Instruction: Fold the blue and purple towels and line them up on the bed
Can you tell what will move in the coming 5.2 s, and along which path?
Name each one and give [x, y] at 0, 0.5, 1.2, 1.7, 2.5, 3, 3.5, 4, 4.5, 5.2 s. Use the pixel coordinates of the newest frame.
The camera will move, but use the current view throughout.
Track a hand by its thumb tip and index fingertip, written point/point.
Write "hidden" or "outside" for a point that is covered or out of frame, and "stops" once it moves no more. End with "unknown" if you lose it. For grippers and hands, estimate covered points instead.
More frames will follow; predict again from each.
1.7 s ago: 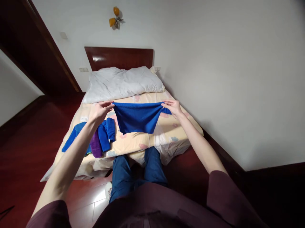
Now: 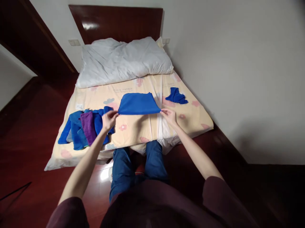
blue towel: [139, 104] [139, 122] [139, 125] stops
left hand: [119, 114]/[118, 112] [126, 137]/[124, 136] [125, 140]/[123, 139] [126, 121]/[125, 122] [126, 109]/[125, 110] [132, 115]/[129, 111] [134, 124]/[133, 119] [135, 137]/[134, 130] [122, 145]/[125, 139] [124, 143]/[126, 142]
right hand: [160, 112]/[161, 111] [154, 132]/[157, 132] [156, 137]/[157, 138] [151, 119]/[153, 123] [151, 108]/[152, 110] [146, 113]/[148, 109] [143, 123]/[143, 118] [138, 134]/[138, 128] [153, 140]/[152, 135] [157, 139]/[154, 137]

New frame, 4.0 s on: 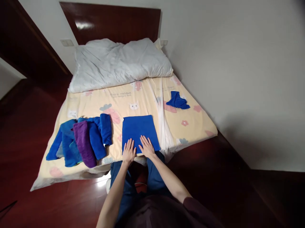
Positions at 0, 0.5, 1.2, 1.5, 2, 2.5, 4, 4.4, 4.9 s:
left hand: [135, 148]/[135, 139] [121, 157]/[124, 150] [124, 156]/[126, 153] [125, 158]/[127, 155] [124, 153]/[127, 150] [125, 151]/[126, 150] [124, 149]/[123, 149] [127, 158]/[127, 151] [131, 154]/[131, 145]
right hand: [139, 145]/[139, 137] [155, 150]/[154, 144] [159, 149]/[156, 147] [159, 149]/[155, 146] [160, 147]/[156, 144] [160, 146]/[156, 143] [158, 140]/[159, 143] [160, 146]/[159, 142] [154, 148]/[151, 141]

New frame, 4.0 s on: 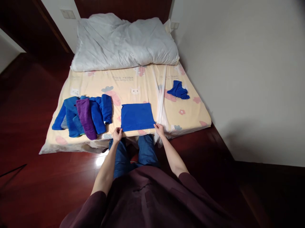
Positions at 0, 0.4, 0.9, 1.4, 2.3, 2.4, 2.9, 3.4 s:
left hand: [122, 128]/[121, 129] [124, 136]/[124, 129] [128, 133]/[128, 126] [125, 129]/[128, 124] [120, 135]/[122, 130] [121, 133]/[121, 130] [122, 130]/[121, 131] [125, 136]/[125, 129]
right hand: [154, 124]/[154, 127] [155, 128]/[155, 125] [150, 130]/[147, 124] [151, 126]/[148, 123] [154, 130]/[152, 127] [154, 129]/[153, 128] [154, 126]/[154, 128] [154, 130]/[153, 126]

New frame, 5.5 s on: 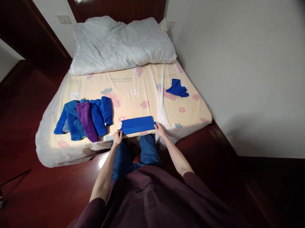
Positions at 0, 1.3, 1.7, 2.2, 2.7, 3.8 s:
left hand: [122, 131]/[122, 131] [123, 132]/[121, 130] [128, 134]/[129, 128] [125, 134]/[128, 126] [125, 139]/[129, 131] [121, 130]/[121, 129]
right hand: [154, 125]/[153, 125] [155, 127]/[155, 123] [152, 129]/[148, 124] [153, 129]/[149, 123] [155, 134]/[149, 128] [153, 125]/[154, 127]

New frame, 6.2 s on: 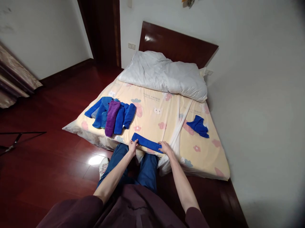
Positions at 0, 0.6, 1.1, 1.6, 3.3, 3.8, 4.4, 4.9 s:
blue towel: [147, 143] [145, 126] [131, 121] [127, 123] [126, 117] stops
left hand: [139, 138]/[134, 142] [143, 122]/[142, 118] [130, 116]/[130, 111] [127, 119]/[127, 114] [133, 131]/[136, 129] [131, 129]/[131, 130] [152, 140]/[152, 143] [152, 142]/[151, 144]
right hand: [159, 149]/[158, 144] [146, 138]/[146, 135] [127, 127]/[130, 125] unknown

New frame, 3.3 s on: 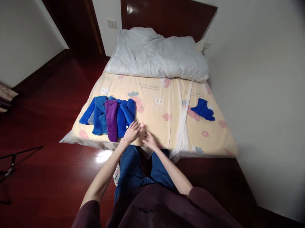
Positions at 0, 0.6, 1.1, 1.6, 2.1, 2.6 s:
blue towel: [203, 110] [203, 110] [203, 110] [203, 110] [209, 112] [200, 135]
left hand: [139, 132]/[142, 129] [135, 130]/[136, 130] [160, 136]/[160, 138] [160, 137]/[159, 140] stops
right hand: [141, 140]/[145, 131] [177, 155]/[175, 154] [189, 134]/[188, 130] [191, 110]/[191, 110] [220, 112]/[220, 112] [207, 151]/[203, 146]

